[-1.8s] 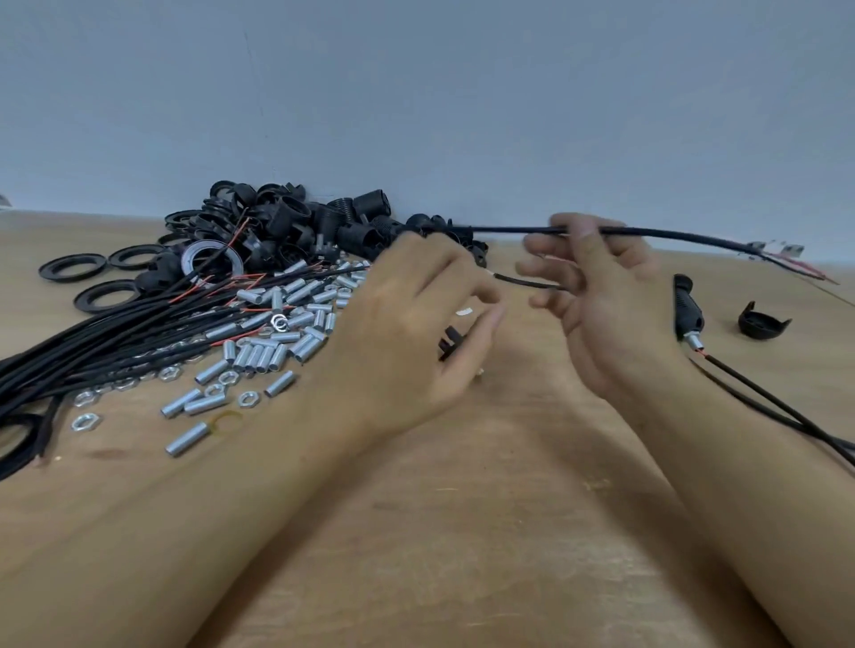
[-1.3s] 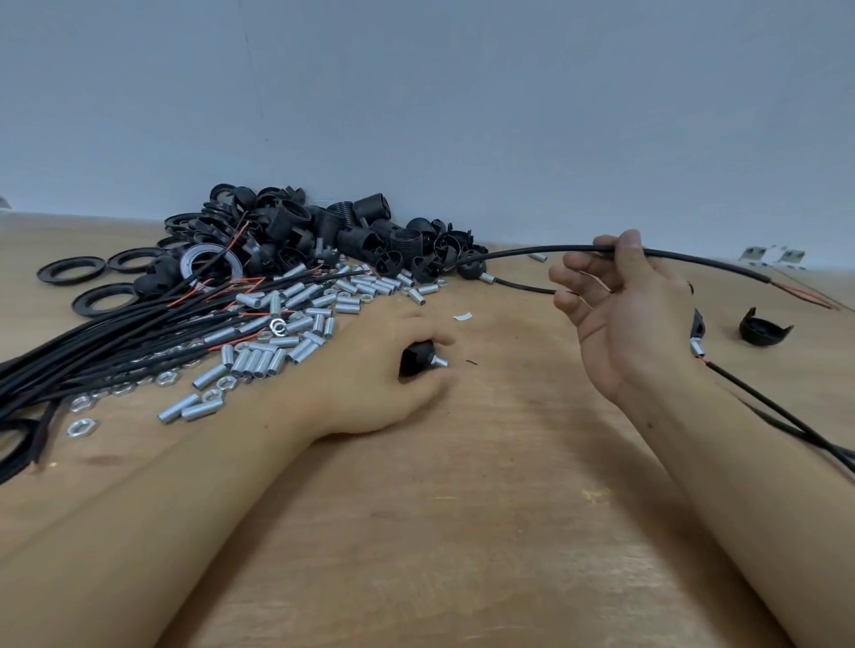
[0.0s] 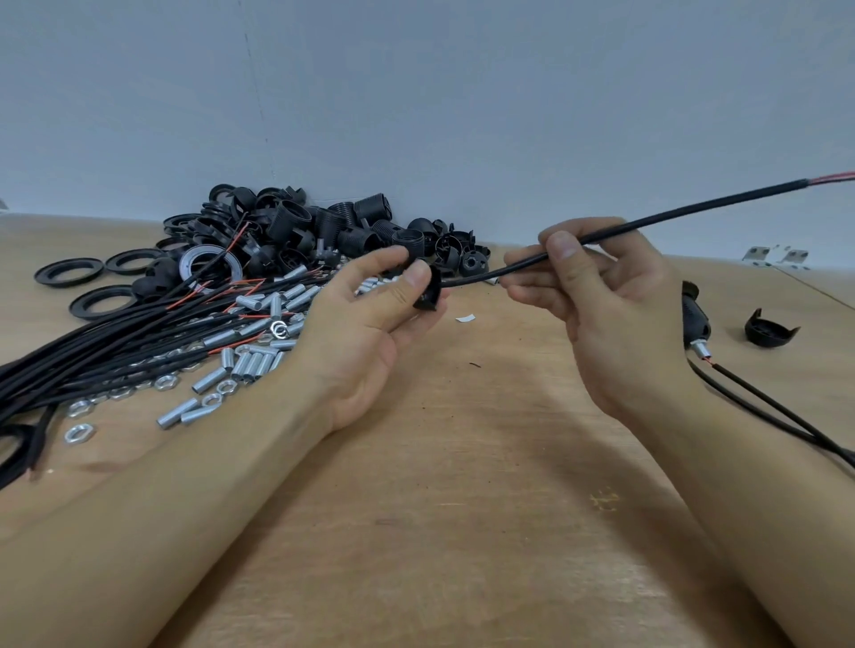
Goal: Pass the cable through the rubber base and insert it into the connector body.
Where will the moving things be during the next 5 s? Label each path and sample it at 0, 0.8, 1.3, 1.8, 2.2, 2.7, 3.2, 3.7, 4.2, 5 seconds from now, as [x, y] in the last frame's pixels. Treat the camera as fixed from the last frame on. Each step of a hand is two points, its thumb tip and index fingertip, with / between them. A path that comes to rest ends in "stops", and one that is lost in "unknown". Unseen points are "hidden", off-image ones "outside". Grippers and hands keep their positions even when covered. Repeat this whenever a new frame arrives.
black cable with red and black wire ends: [628, 227] [585, 273] [548, 325] [640, 417] [497, 287] [477, 288] [563, 444] [565, 448] [551, 448] [556, 468]
black base cap with metal stem: [429, 286] [489, 304] [603, 292] [622, 349] [581, 364] [521, 386] [509, 404] [516, 399] [512, 396] [517, 421]
black threaded connector body: hidden hidden hidden hidden hidden hidden [406, 321] [421, 326] [414, 323] [431, 352]
left hand: [418, 268]/[413, 254] [475, 300]/[489, 287] [494, 340]/[478, 370] [467, 334]/[444, 374] [455, 343]/[445, 362] [417, 249]/[423, 224] [404, 282]/[437, 295] [427, 274]/[440, 310] [410, 267]/[421, 309] [454, 292]/[452, 303]
right hand: [559, 235]/[554, 238] [493, 276]/[489, 266] [609, 281]/[572, 232] [606, 237]/[575, 296] [493, 303]/[472, 303] [486, 292]/[478, 300] [474, 286]/[463, 302] [463, 287]/[461, 300] [449, 308]/[443, 294] [482, 287]/[476, 307]

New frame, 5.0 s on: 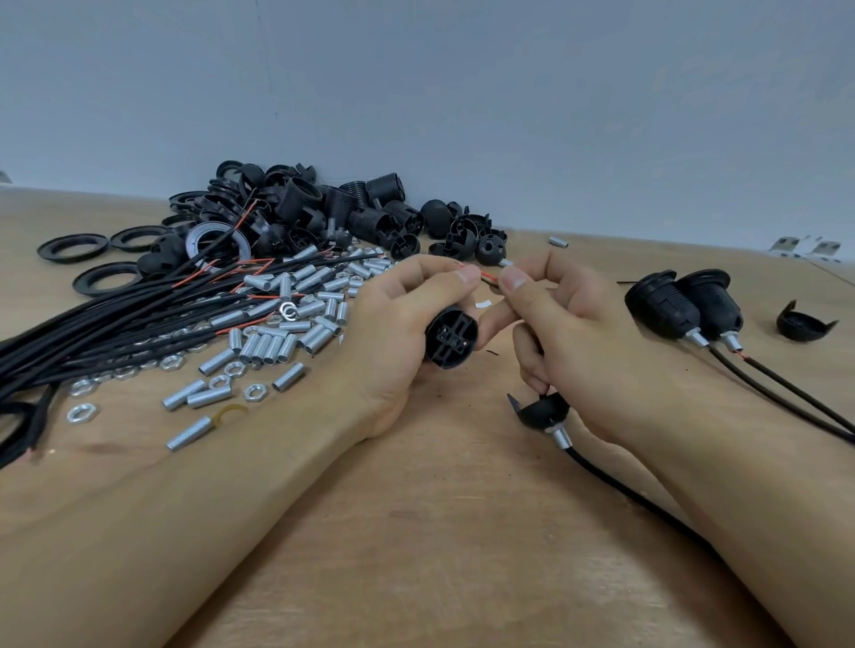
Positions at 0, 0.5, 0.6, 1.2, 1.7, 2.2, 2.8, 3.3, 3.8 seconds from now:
black cable with red and black wire ends: [583, 462] [590, 460] [592, 461] [526, 330] [511, 344] [516, 330] [528, 329] stops
black base cap with metal stem: [541, 412] [545, 406] [546, 404] hidden hidden [517, 414] stops
black threaded connector body: [450, 337] [441, 327] [421, 310] [429, 319] [426, 327] [429, 318] [432, 318] [433, 319] [437, 324]
left hand: [476, 273]/[474, 285] [458, 272]/[456, 301] [431, 258]/[427, 290] [438, 265]/[428, 294] [421, 257]/[425, 300] [424, 255]/[428, 284] [423, 253]/[428, 282] [419, 251]/[424, 280] [411, 249]/[416, 289]
right hand: [507, 268]/[499, 290] [500, 263]/[493, 282] [500, 269]/[489, 289] [461, 304]/[459, 313] [445, 321]/[453, 330] [457, 292]/[459, 301] [461, 302]/[456, 313] [456, 300]/[458, 313] [454, 304]/[455, 315]

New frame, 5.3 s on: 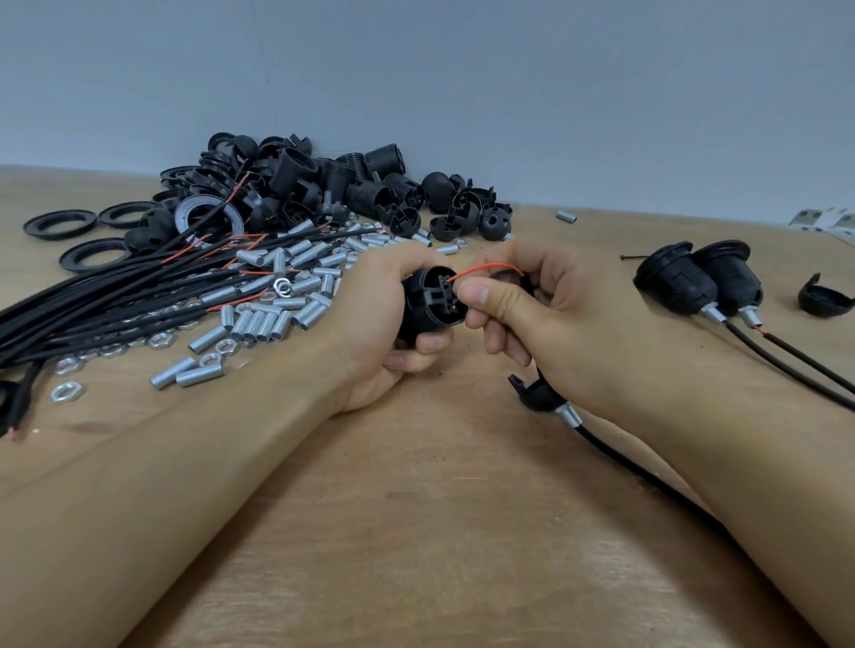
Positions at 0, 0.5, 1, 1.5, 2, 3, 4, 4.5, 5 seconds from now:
black cable with red and black wire ends: [596, 442] [590, 439] [590, 440] [597, 442] [601, 436] [695, 422] [677, 426] [488, 274] [571, 322]
black base cap with metal stem: [540, 393] [533, 395] [527, 395] [536, 389] [552, 379] [575, 269] [555, 284] [530, 300] [526, 301]
black threaded connector body: [430, 299] [431, 298] [429, 297] [448, 309] [432, 302] stops
left hand: [447, 269]/[463, 278] [438, 271]/[454, 274] [434, 276]/[441, 279] [485, 259]/[488, 269] [466, 257]/[481, 262] [482, 274]/[492, 279] [463, 254]/[461, 291] [454, 227]/[466, 289] [439, 236]/[449, 283]
right hand: [461, 281]/[456, 290] [465, 274]/[453, 285] [450, 291]/[455, 298] [469, 292]/[471, 278] [477, 299]/[496, 255] [494, 258]/[505, 284] [474, 286]/[485, 309] [467, 286]/[478, 306] [485, 333]/[486, 268]

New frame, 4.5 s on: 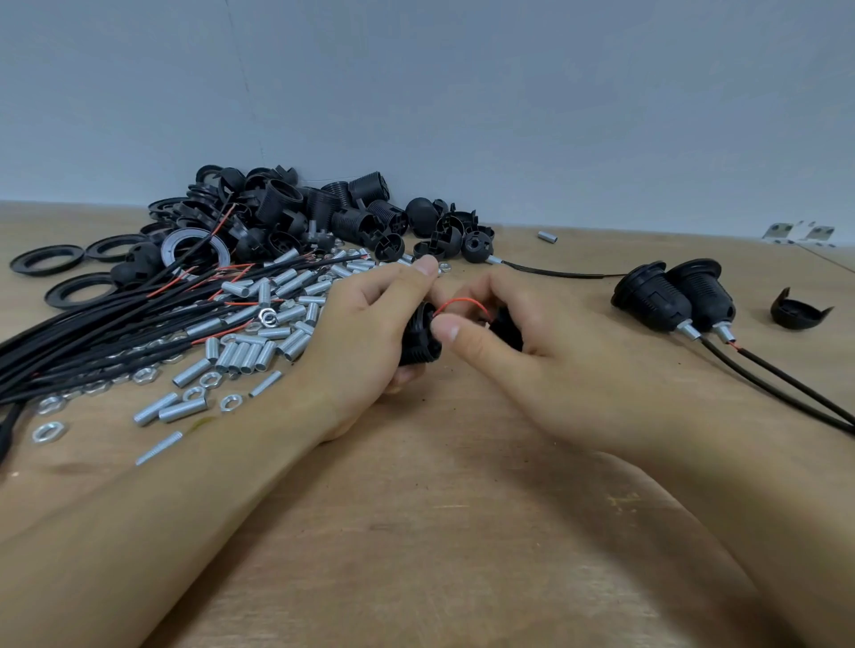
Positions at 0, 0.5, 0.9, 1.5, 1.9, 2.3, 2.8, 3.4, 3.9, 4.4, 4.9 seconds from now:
black cable with red and black wire ends: [465, 302] [547, 347] [465, 328] [791, 450] [734, 423] [749, 429] [738, 438] [737, 445] [739, 432] [755, 442] [749, 440]
black base cap with metal stem: [505, 327] [503, 327] [499, 338] [476, 341] [482, 322] [481, 318] [449, 331] [446, 343] [463, 343] stops
black threaded connector body: [418, 335] [416, 334] [404, 328] [415, 328] [422, 301] [433, 319] [407, 327] [412, 341] [420, 336] stops
left hand: [431, 257]/[445, 316] [418, 265]/[429, 310] [440, 287]/[442, 323] [456, 286]/[454, 299] [484, 285]/[451, 280] [434, 284]/[436, 309] [388, 267]/[423, 313] [381, 230]/[439, 282] [373, 234]/[362, 278] [230, 260]/[210, 263] [235, 252]/[226, 229]
right hand: [443, 316]/[455, 334] [465, 360]/[463, 297] [461, 369]/[441, 294] [439, 378]/[429, 298] [424, 362]/[433, 292] [422, 357]/[435, 284] [418, 364]/[432, 319] [426, 371]/[427, 315] [430, 358]/[441, 351] [433, 368]/[440, 352] [432, 367]/[438, 351]

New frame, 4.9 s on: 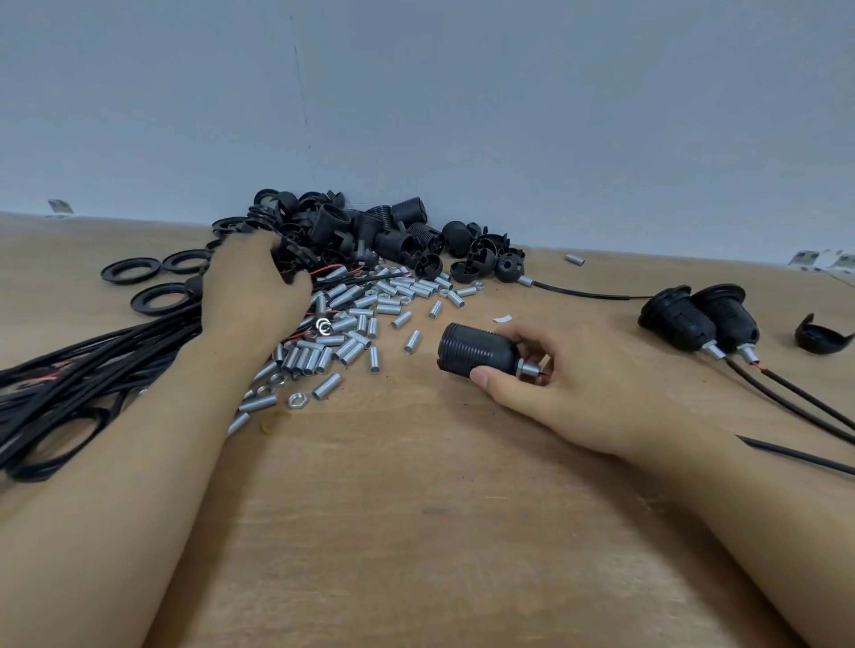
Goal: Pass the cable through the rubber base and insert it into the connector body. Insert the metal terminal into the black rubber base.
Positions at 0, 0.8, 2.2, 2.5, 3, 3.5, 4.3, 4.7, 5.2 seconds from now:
black cable with red and black wire ends: [768, 448] [784, 454] [835, 480] [834, 479] [849, 472] [837, 462] [835, 470] [824, 465] [749, 422]
black base cap with metal stem: [504, 357] [548, 291] [552, 305] [540, 312] [550, 319] [550, 318] [537, 325] [533, 330] [593, 321]
black threaded connector body: [465, 350] [521, 275] [524, 296] [508, 303] [528, 308] [526, 310] [512, 323] [513, 325] [634, 293]
black plastic ring: hidden [432, 277] [450, 287] [469, 303] [490, 299] [491, 303] [488, 320] [486, 322] [623, 286]
left hand: [296, 268]/[287, 247] [438, 305]/[457, 251] [445, 271]/[443, 292] [471, 285]/[464, 309] [494, 336]/[494, 269] [467, 253]/[497, 245] [470, 274]/[470, 258] [502, 361]/[495, 266] [455, 326]/[445, 286]
right hand: [476, 374]/[480, 361] [510, 303]/[519, 270] [515, 319]/[521, 284] [505, 332]/[509, 277] [519, 331]/[510, 311] [510, 325]/[507, 310] [508, 337]/[491, 309] [503, 342]/[490, 309] [613, 315]/[656, 251]

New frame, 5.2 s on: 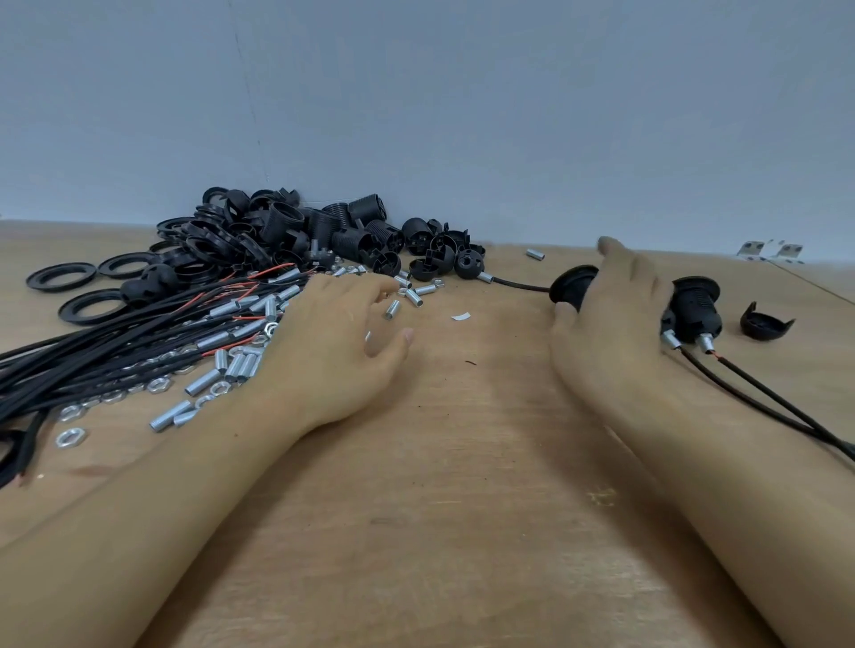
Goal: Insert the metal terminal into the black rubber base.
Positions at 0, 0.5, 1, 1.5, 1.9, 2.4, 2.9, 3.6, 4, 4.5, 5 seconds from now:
black cable with red and black wire ends: [687, 412] [631, 378] stops
black base cap with metal stem: [538, 317] [591, 306] stops
threaded metal tube: hidden hidden [381, 320] [381, 320] [381, 320] [414, 322] [455, 325] [456, 323] [473, 316] [481, 313] [477, 321]
metal hex nut: hidden hidden hidden hidden hidden hidden [444, 329] [448, 324] [465, 319] [478, 315] [478, 321]
left hand: [409, 326]/[399, 284] [347, 323]/[366, 315] [334, 307]/[342, 297] [385, 325]/[400, 319] [382, 322]/[398, 314] [399, 283]/[409, 276] [435, 331]/[449, 322] [416, 336]/[431, 288] [397, 337]/[421, 260] [430, 360]/[450, 270] [424, 349]/[445, 262]
right hand: [567, 309]/[607, 245] [488, 319]/[481, 295] [421, 371]/[405, 361] [464, 347]/[438, 330] [476, 323]/[462, 322] [472, 343]/[463, 339] [469, 315]/[464, 287] [462, 306]/[459, 304] [481, 289]/[493, 280] [488, 286]/[500, 276] [484, 293]/[496, 281]

